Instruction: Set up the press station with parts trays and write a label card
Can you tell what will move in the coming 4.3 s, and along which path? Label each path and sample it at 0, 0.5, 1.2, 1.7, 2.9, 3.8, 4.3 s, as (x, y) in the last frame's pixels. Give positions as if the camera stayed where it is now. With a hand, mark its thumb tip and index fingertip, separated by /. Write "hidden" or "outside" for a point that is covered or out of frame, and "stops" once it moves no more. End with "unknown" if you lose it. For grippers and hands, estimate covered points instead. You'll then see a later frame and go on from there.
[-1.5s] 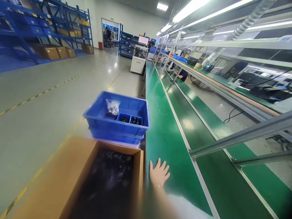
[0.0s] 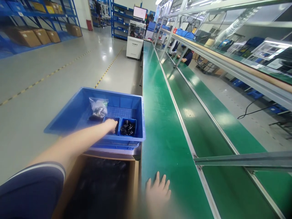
handful of small black parts: (115, 128) (113, 126) (128, 123) hidden hidden hidden hidden
left hand: (113, 134)/(116, 125) (115, 128)/(115, 123) (127, 125)/(129, 116) (106, 123)/(104, 124) unknown

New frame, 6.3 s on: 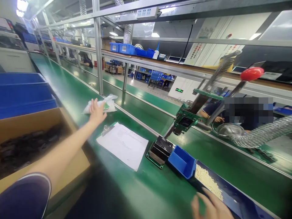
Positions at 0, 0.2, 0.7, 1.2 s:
clear plastic bag with green label: (103, 105) (103, 105) (103, 104) (97, 111)
left hand: (107, 113)/(106, 103) (102, 109)/(105, 101) (101, 102)/(101, 98) (98, 102)/(99, 100)

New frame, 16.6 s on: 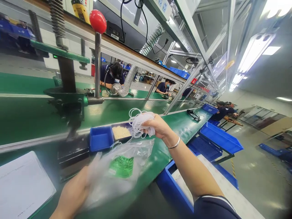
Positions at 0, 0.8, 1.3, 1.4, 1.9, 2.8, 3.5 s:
bunch of white rubber rings: (141, 123) (97, 138) (98, 137) (98, 137) stops
loose white rubber rings: hidden (109, 148) (109, 148) (109, 148) (109, 148) (109, 141) hidden
left hand: (88, 177)/(95, 164) (90, 183)/(102, 169) (90, 187)/(100, 170) (90, 185)/(101, 169) (93, 194)/(106, 181) (94, 198)/(106, 187) (90, 188)/(92, 179)
right hand: (140, 125)/(139, 120) (101, 141)/(98, 135) (102, 141)/(95, 131) (104, 138)/(96, 130) (117, 149)/(117, 147) (109, 139)/(112, 140) (141, 160)/(136, 166)

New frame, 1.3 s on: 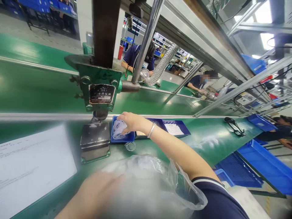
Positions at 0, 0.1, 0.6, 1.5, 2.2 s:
clear plastic bag with green label: (148, 189) (149, 189) (144, 192) (150, 196) (144, 195)
loose white rubber rings: (130, 146) (130, 146) (130, 146) (131, 138) hidden
left hand: (107, 192)/(121, 179) (108, 191)/(122, 178) (110, 203)/(126, 194) (111, 217)/(125, 204) (107, 192)/(110, 183)
right hand: (123, 134)/(117, 120) (125, 132)/(118, 120) (137, 147)/(137, 144) (133, 137)/(135, 138) (182, 193)/(170, 195)

